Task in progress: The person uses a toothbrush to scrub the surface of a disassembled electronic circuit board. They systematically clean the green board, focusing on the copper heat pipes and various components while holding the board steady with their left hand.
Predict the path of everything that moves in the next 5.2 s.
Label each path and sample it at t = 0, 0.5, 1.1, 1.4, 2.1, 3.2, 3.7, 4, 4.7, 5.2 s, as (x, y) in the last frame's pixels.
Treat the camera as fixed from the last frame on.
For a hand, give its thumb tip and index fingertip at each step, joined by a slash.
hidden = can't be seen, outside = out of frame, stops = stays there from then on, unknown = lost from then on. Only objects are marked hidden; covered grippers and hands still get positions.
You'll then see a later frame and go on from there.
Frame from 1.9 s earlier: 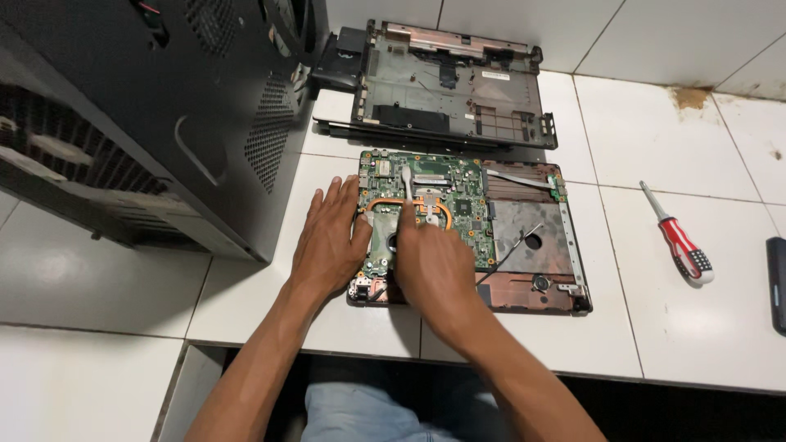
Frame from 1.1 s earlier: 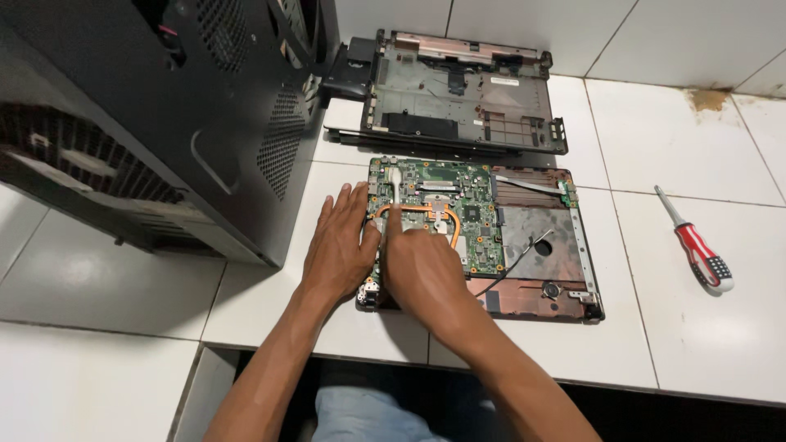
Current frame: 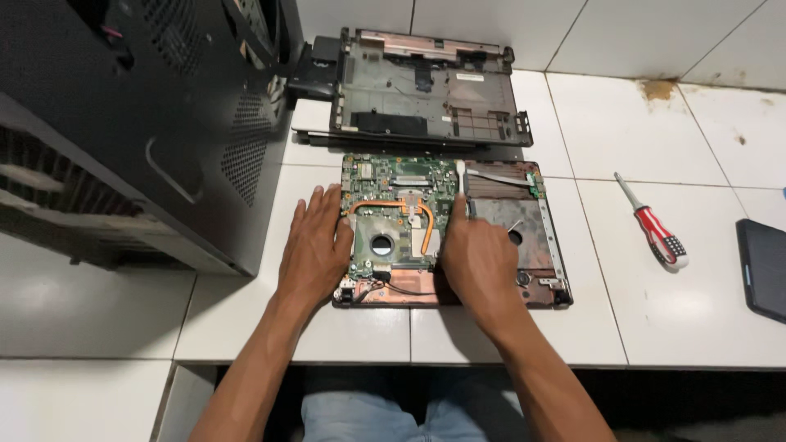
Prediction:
white and purple toothbrush: (462, 187) (473, 230) (462, 270) (477, 293) (447, 307) (422, 304) (375, 315) (369, 325) (409, 268) (378, 206)
left hand: (348, 223)/(341, 190) (343, 223)/(339, 189) (343, 223)/(337, 188) (343, 224)/(337, 189) (342, 224)/(338, 189) (343, 223)/(338, 189) (345, 221)/(337, 187) (343, 223)/(336, 188) (331, 236)/(336, 206) (360, 288)/(330, 252)
right hand: (456, 242)/(459, 206) (493, 292)/(477, 234) (460, 335)/(459, 275) (484, 348)/(477, 298) (466, 357)/(454, 318) (440, 358)/(432, 317) (397, 365)/(382, 324) (392, 378)/(378, 334) (439, 316)/(417, 271) (430, 204)/(389, 201)

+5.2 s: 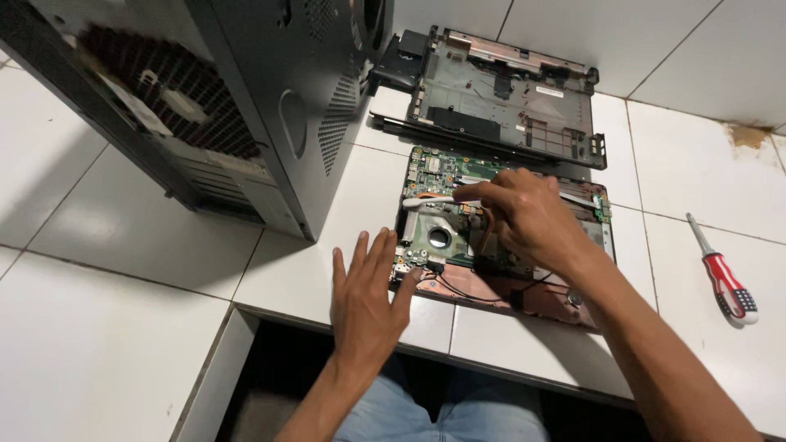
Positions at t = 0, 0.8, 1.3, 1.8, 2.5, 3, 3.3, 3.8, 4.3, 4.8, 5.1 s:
white and purple toothbrush: (447, 199) (443, 199) (622, 275) (620, 260) (543, 172) (545, 329) (523, 382) (544, 373) (530, 375) (534, 379) (527, 367)
laptop chassis with green circuit board: (504, 238) (504, 238) (509, 239) (489, 286) (469, 252) (476, 246) stops
left hand: (418, 273)/(394, 233) (418, 269)/(399, 241) (426, 291)/(405, 254) (460, 412)/(446, 383) (526, 369)/(521, 346) (419, 352)/(426, 297) (420, 352)/(425, 302) (415, 327)/(424, 300) (414, 322)/(438, 286) stops
right hand: (498, 206)/(459, 196) (476, 212)/(454, 195) (604, 308)/(630, 275) (621, 273)/(623, 248) (551, 184)/(556, 171) (581, 352)/(560, 325) (565, 411)/(536, 379) (598, 412)/(560, 372) (583, 400)/(544, 372) (583, 408)/(549, 373) (572, 396)/(541, 364)

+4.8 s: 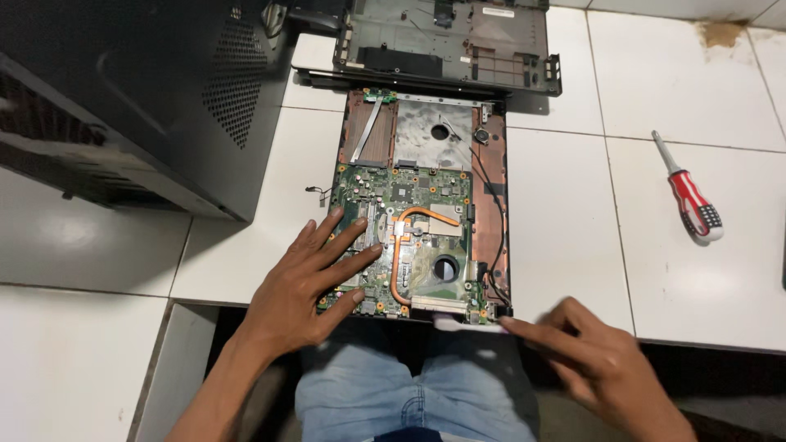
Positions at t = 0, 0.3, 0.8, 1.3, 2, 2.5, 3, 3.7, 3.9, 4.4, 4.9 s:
white and purple toothbrush: (493, 328) (483, 318) (517, 282) (440, 219) (429, 180) (398, 188) (405, 157) (519, 216) (521, 233) (491, 243) (489, 242)
left hand: (362, 291)/(379, 248) (364, 286)/(380, 242) (365, 287)/(379, 244) (371, 287)/(357, 212) (371, 286)/(350, 209) (372, 291)/(332, 203) (371, 292)/(332, 205) (368, 291)/(332, 204) (368, 291)/(337, 202) (367, 288)/(375, 227) (367, 287)/(373, 226)
right hand: (543, 350)/(505, 321) (529, 341)/(496, 314) (577, 317)/(533, 277) (503, 225)/(451, 213) (482, 192)/(437, 170) (445, 189)/(407, 171) (438, 161)/(414, 143) (564, 243)/(530, 214) (564, 262)/(535, 231) (498, 292)/(498, 251) (495, 290)/(495, 248)

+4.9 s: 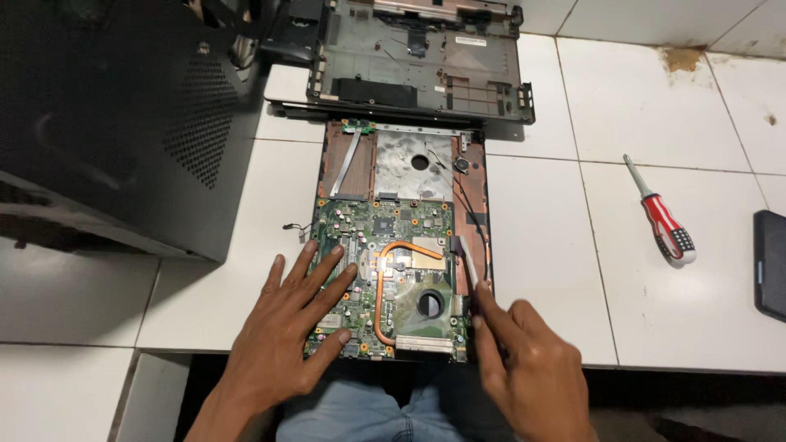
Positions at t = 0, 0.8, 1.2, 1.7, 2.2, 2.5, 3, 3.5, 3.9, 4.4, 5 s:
white and purple toothbrush: (473, 277) (448, 261) (432, 242) (425, 226) (400, 237) (386, 226) (419, 227) (376, 254) (358, 223) (368, 245) (348, 295)
left hand: (349, 330)/(354, 267) (347, 331)/(353, 270) (348, 331)/(349, 267) (348, 330)/(348, 267) (348, 329)/(348, 266) (349, 330)/(348, 265) (347, 329)/(327, 251) (353, 329)/(305, 245) (353, 329)/(306, 244) (352, 329)/(304, 247) (318, 354)/(262, 283)
right hand: (481, 327)/(479, 284) (464, 308)/(455, 266) (451, 282)/(436, 244) (445, 258)/(429, 227) (424, 273)/(405, 239) (407, 259)/(392, 229) (448, 254)/(426, 226) (409, 274)/(380, 250) (393, 240)/(363, 222) (401, 262)/(373, 240) (385, 305)/(352, 292)

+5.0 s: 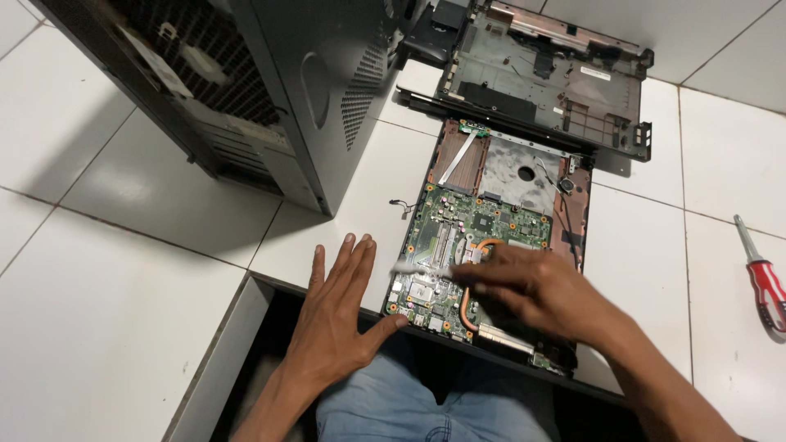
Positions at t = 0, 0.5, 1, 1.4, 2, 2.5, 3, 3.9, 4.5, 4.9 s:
white and purple toothbrush: (446, 273) (450, 267) (446, 262) (447, 271) (432, 289) (469, 265) (458, 278) (587, 348) (566, 383) (566, 390)
left hand: (407, 318)/(373, 242) (407, 319)/(396, 259) (407, 320)/(396, 263) (408, 319)/(397, 266) (407, 319)/(397, 262) (406, 319)/(393, 259) (407, 319)/(396, 260) (423, 326)/(426, 258) (450, 318)/(447, 241) (452, 319)/(447, 241)
right hand: (478, 290)/(450, 271) (493, 284)/(457, 263) (486, 282)/(451, 260) (490, 287)/(453, 268) (467, 300)/(437, 285) (505, 268)/(475, 256) (492, 289)/(465, 269) (620, 395)/(600, 353) (573, 431)/(577, 390) outside/(580, 393)

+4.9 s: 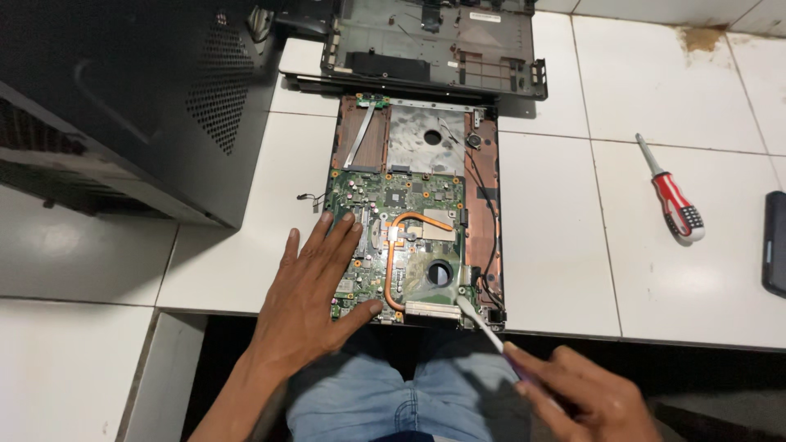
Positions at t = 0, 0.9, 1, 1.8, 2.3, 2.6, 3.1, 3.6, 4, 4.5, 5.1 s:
white and purple toothbrush: (500, 345) (492, 241) (491, 255) (485, 255) (480, 243) (481, 246) (477, 246) (477, 251) (465, 223) (409, 190) (414, 176)
left hand: (379, 304)/(358, 227) (379, 302)/(360, 225) (380, 303)/(361, 226) (381, 301)/(362, 225) (383, 307)/(360, 225) (388, 325)/(360, 229) (390, 317)/(360, 225) (385, 335)/(362, 225) (374, 335)/(346, 217) (350, 304)/(321, 208) (348, 306)/(319, 211)
right hand: (522, 390)/(511, 345) (506, 283)/(502, 249) (498, 298)/(499, 259) (496, 296)/(495, 258) (486, 284)/(487, 250) (486, 287)/(486, 252) (480, 290)/(481, 252) (485, 296)/(482, 257) (478, 266)/(471, 229) (442, 218)/(417, 182) (462, 198)/(424, 168)

